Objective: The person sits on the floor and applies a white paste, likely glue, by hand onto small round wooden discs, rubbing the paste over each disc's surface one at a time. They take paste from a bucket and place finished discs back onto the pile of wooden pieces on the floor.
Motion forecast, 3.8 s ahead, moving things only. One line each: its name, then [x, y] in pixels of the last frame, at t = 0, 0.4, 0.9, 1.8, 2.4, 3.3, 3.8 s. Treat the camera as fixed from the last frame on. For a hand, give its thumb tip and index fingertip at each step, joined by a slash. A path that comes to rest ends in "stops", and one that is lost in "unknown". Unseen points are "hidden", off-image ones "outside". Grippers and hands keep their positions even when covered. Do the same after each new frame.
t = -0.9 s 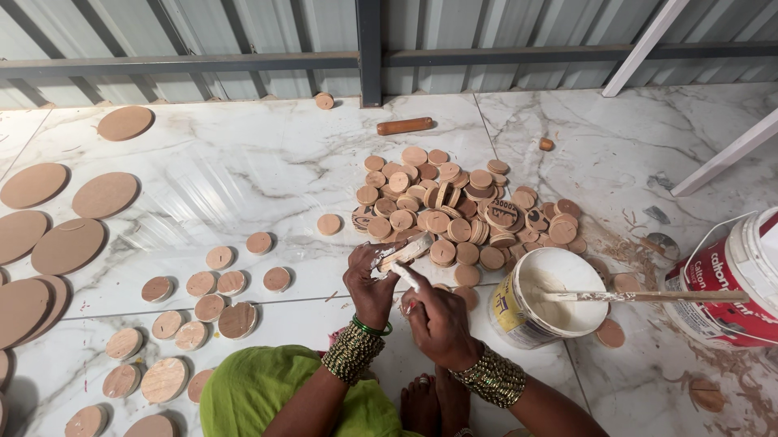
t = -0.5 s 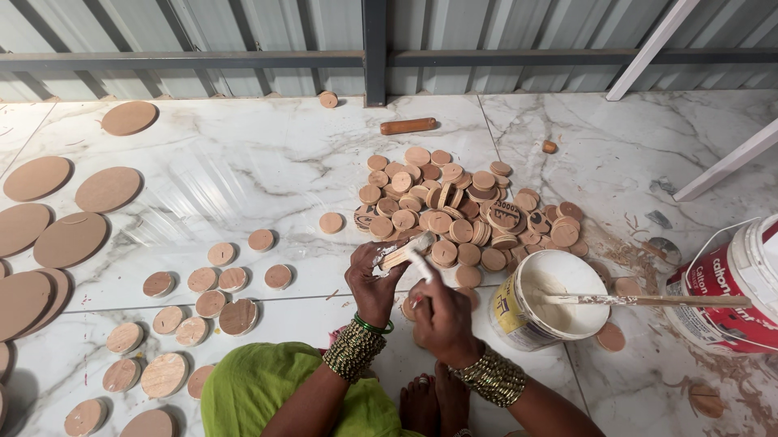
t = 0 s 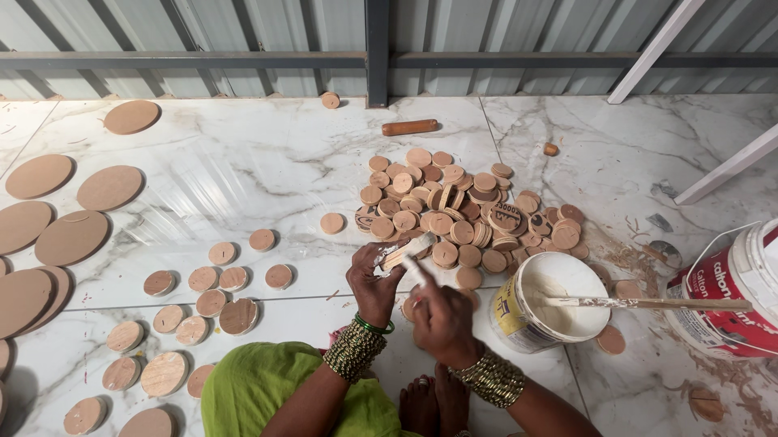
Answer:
left hand: [409, 262]/[400, 241] [411, 262]/[402, 241] [407, 263]/[366, 219] [407, 262]/[371, 215] [397, 263]/[370, 216] [423, 270]/[387, 211] [419, 270]/[403, 251]
right hand: [423, 295]/[418, 255] [439, 275]/[439, 242] [435, 284]/[425, 242] [434, 289]/[419, 247] [423, 299]/[400, 258] [437, 274]/[445, 225] [448, 271]/[460, 223]

